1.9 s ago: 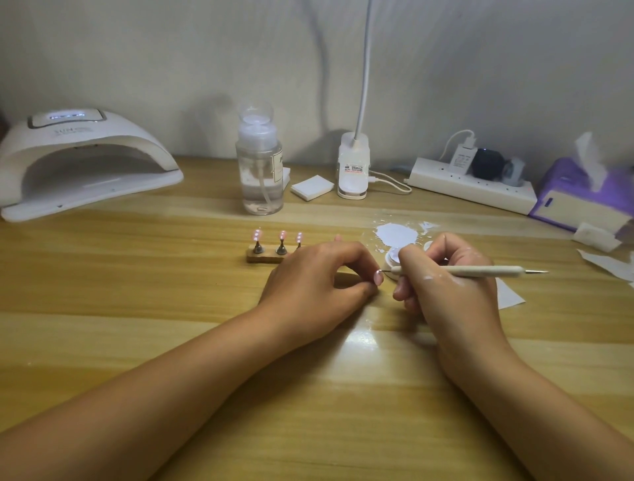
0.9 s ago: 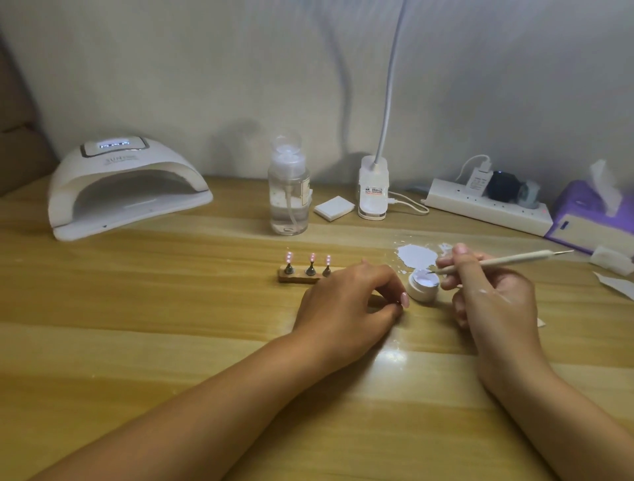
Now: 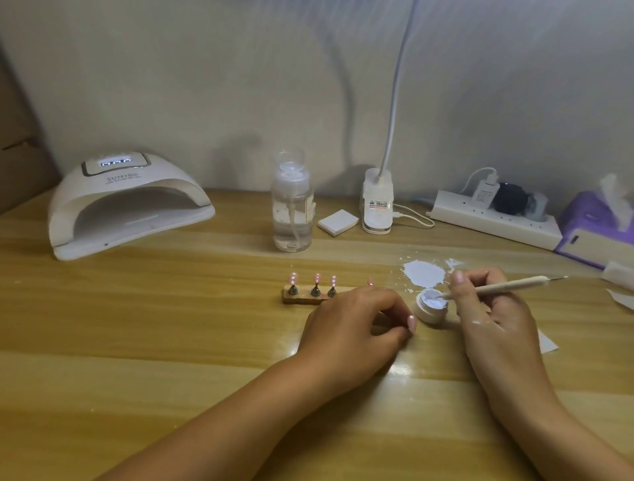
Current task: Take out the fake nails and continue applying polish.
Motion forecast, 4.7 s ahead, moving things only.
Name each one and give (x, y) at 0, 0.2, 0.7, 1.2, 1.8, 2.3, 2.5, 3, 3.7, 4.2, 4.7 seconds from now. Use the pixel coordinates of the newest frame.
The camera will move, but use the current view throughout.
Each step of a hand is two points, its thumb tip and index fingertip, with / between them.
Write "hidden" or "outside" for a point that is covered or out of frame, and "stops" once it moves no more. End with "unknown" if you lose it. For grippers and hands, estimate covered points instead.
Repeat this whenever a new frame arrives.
white double-ended dotting tool: (498, 288) (519, 289) (509, 331) (502, 329) (502, 329) (501, 329) (504, 329) (503, 329) (505, 328) (503, 328) (511, 313)
right hand: (457, 272)/(454, 297) (486, 258)/(460, 271) (431, 298)/(456, 326) (427, 309)/(447, 328) (428, 310)/(449, 328) (429, 307)/(453, 328) (428, 301)/(454, 326) (426, 301)/(452, 325) (431, 311)/(451, 331) (430, 312)/(450, 332) (462, 266)/(468, 287)

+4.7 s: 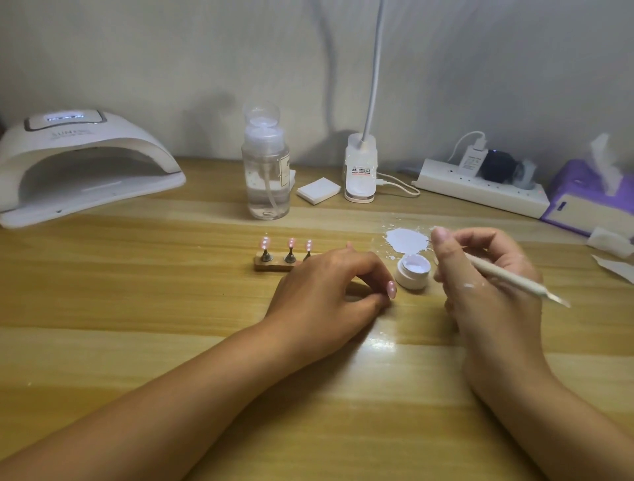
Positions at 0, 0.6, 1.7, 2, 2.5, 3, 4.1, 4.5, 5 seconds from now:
white double-ended dotting tool: (495, 272) (474, 256) (490, 284) (488, 290) (482, 290) (479, 290) (488, 288) (479, 289) (487, 289)
right hand: (445, 224)/(451, 246) (437, 238)/(424, 262) (427, 237)/(451, 252) (411, 265)/(441, 288) (410, 274)/(432, 292) (407, 274)/(427, 291) (417, 270)/(434, 284) (405, 266)/(432, 285) (411, 267)/(435, 287)

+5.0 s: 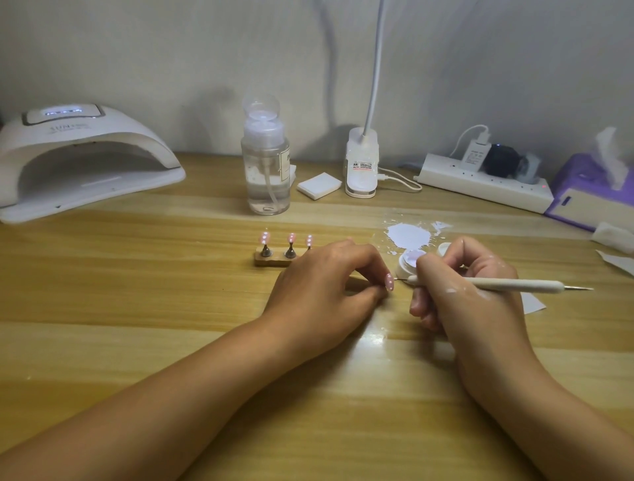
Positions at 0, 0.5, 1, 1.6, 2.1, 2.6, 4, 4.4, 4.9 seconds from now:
white double-ended dotting tool: (490, 284) (489, 283) (484, 284) (486, 283) (490, 283) (483, 284) (517, 279) (505, 279) (504, 281)
pink fake nail on metal holder: (389, 283) (389, 282) (389, 282) (389, 282) (390, 282) (389, 283) (395, 269) (332, 221) (332, 245)
left hand: (385, 286)/(393, 283) (385, 289)/(391, 284) (384, 287)/(390, 284) (385, 289)/(391, 284) (384, 287)/(391, 284) (385, 287)/(390, 285) (394, 278)/(398, 272) (341, 226)/(333, 226) (340, 245)/(333, 245)
right hand: (412, 262)/(437, 282) (414, 271)/(434, 290) (410, 273)/(429, 288) (412, 267)/(433, 287) (414, 264)/(434, 286) (409, 264)/(433, 282) (452, 243)/(469, 255) (445, 247)/(464, 263) (438, 245)/(455, 267)

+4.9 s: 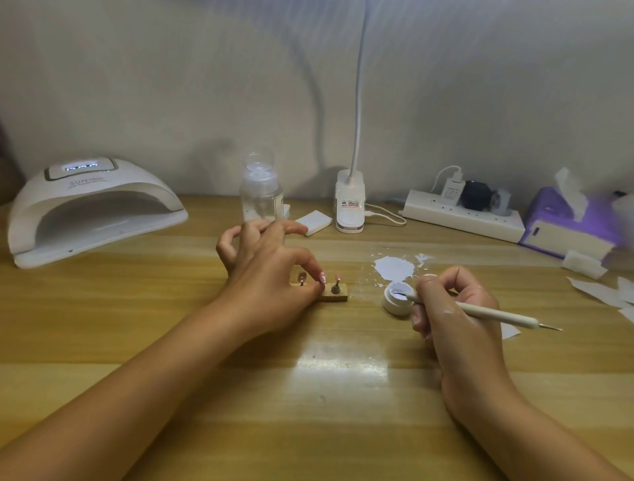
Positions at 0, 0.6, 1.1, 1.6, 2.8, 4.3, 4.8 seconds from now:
white double-ended dotting tool: (473, 310) (472, 311) (475, 310) (477, 303) (471, 289) (455, 292) (457, 291)
pink fake nail on metal holder: (336, 286) (338, 281) (358, 299) (379, 319) (372, 315) stops
left hand: (330, 280)/(324, 280) (346, 290)/(334, 280) (360, 293)/(360, 295) (376, 323)/(394, 307) (373, 321)/(385, 316) (371, 323)/(376, 317) (373, 321)/(375, 316)
right hand: (416, 279)/(430, 299) (416, 281)/(433, 299) (420, 273)/(429, 294) (426, 248)/(429, 276) (424, 266)/(437, 288) (417, 270)/(435, 292) (417, 269)/(436, 292)

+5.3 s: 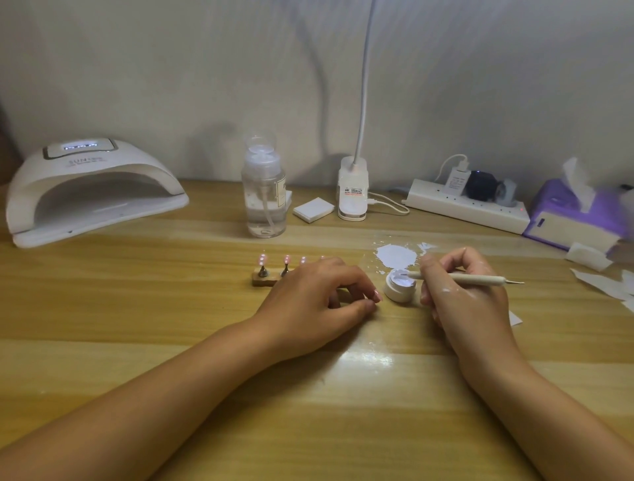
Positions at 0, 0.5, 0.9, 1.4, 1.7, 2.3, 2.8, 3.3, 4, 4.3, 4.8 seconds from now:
white double-ended dotting tool: (461, 279) (464, 279) (468, 282) (466, 290) (459, 294) (458, 295) (455, 294) (456, 294) (456, 294) (470, 292) (479, 264)
right hand: (423, 253)/(440, 276) (427, 256)/(445, 272) (421, 237)/(429, 255) (403, 275)/(432, 293) (394, 278)/(421, 296) (392, 281)/(415, 297) (394, 284)/(410, 297) (391, 282)/(412, 296) (392, 283)/(412, 297) (411, 272)/(432, 290) (444, 240)/(429, 254)

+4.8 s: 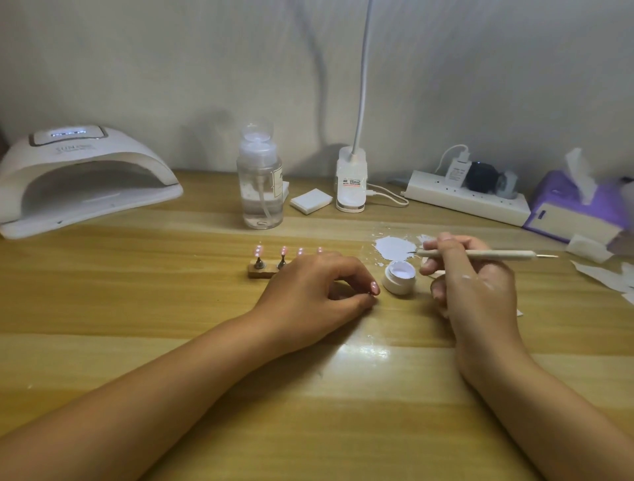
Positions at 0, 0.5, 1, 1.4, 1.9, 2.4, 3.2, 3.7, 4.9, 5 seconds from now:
white double-ended dotting tool: (480, 255) (471, 254) (460, 256) (462, 255) (470, 283) (456, 289) stops
right hand: (444, 230)/(429, 245) (433, 233)/(439, 259) (420, 240)/(428, 266) (422, 238)/(430, 264) (406, 241)/(422, 256) (390, 278)/(408, 293) stops

